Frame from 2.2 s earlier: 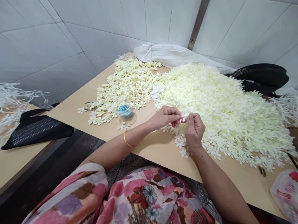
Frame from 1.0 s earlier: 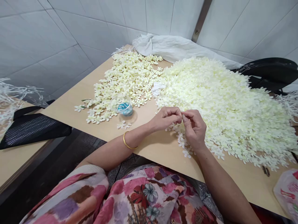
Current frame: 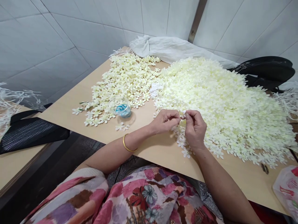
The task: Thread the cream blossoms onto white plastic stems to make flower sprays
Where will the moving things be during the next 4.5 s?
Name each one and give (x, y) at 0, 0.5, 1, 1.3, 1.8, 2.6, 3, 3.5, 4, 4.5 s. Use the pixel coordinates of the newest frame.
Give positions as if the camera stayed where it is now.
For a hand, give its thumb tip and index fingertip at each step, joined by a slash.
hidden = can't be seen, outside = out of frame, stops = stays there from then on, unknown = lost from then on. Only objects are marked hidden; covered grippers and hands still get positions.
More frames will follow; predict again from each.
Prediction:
cream blossom: (183, 116) (181, 116) (181, 113) (178, 116) (178, 116) (183, 116) (182, 113) (182, 114) (198, 94) hidden
left hand: (181, 120)/(177, 125) (185, 116)/(180, 118) (178, 114)/(174, 115) (176, 116)/(176, 110) (181, 114)/(177, 116) (184, 117)/(180, 120) (178, 113)/(179, 114) (174, 115)/(182, 113) (194, 95)/(195, 99) (226, 85)/(230, 76)
right hand: (187, 116)/(184, 115) (186, 116)/(183, 115) (187, 115)/(186, 112) (186, 119)/(180, 117) (186, 121)/(179, 116) (188, 114)/(187, 113) (190, 116)/(192, 109) (189, 121)/(189, 113) (169, 133)/(161, 130) (170, 133)/(162, 131)

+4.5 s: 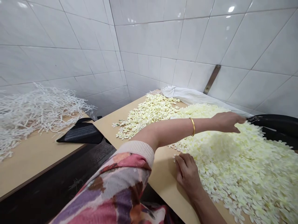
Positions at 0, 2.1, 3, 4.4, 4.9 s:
left hand: (238, 130)/(240, 124) (174, 97)/(176, 95) (156, 126)/(161, 124) (161, 97)/(163, 97) (165, 101)/(168, 101)

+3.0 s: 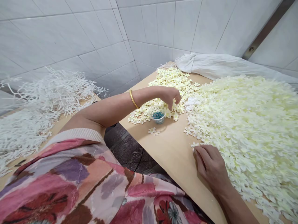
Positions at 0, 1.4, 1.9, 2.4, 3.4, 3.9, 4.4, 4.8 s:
left hand: (170, 109)/(176, 106) (175, 71)/(177, 71) (181, 76)/(183, 76) (182, 71)/(184, 71) (177, 117)/(180, 118) (177, 85)/(178, 84) unknown

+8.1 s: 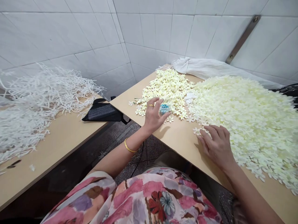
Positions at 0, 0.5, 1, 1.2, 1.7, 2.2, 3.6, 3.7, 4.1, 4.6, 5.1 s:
cream blossom: (170, 119) (170, 119) (170, 119) (170, 119) (170, 119) hidden (186, 134) stops
left hand: (171, 113)/(165, 101) (166, 109)/(167, 99) (165, 124)/(166, 121) (171, 123)/(172, 119) (163, 127)/(163, 126) (187, 119)/(185, 121) (185, 130)/(183, 130) (185, 123)/(183, 124) (169, 104)/(172, 103) (170, 105)/(173, 105) (180, 116)/(182, 116)
right hand: (199, 137)/(199, 133) (201, 157)/(202, 154) stops

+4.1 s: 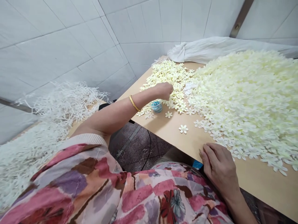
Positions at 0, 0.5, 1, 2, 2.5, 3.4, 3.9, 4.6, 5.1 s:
cream blossom: (183, 129) (183, 129) (183, 129) (183, 129) (183, 129) (183, 129) (183, 129) (183, 129) (194, 129)
left hand: (166, 99)/(168, 96) (166, 99)/(170, 99) (176, 110)/(178, 109) (187, 109)/(188, 110) (192, 135)/(189, 119) (182, 131)/(179, 120) (189, 130)/(189, 120) (175, 121)/(177, 118) (192, 128)/(194, 124)
right hand: (201, 152)/(202, 147) (202, 152)/(201, 147) (203, 152)/(201, 147) (200, 117)/(198, 109) (202, 115)/(201, 107) (200, 130)/(197, 125) (200, 137)/(195, 134) (203, 137)/(201, 132) (204, 136)/(202, 131)

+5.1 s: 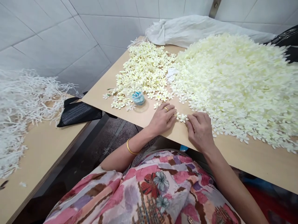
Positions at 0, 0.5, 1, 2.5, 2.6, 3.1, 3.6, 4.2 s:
cream blossom: (178, 116) (174, 117) (171, 120) (171, 125) stops
cream blossom: (184, 118) hidden hidden (183, 124) stops
left hand: (176, 116)/(178, 112) (169, 115)/(175, 111) (168, 114)/(170, 113) (168, 102)/(170, 102) (166, 98)/(172, 97) (162, 95)/(167, 92) (174, 106)/(173, 105) (198, 43)/(185, 73)
right hand: (188, 122)/(186, 118) (180, 127)/(174, 119) (174, 120)/(173, 122) (187, 127)/(187, 123) stops

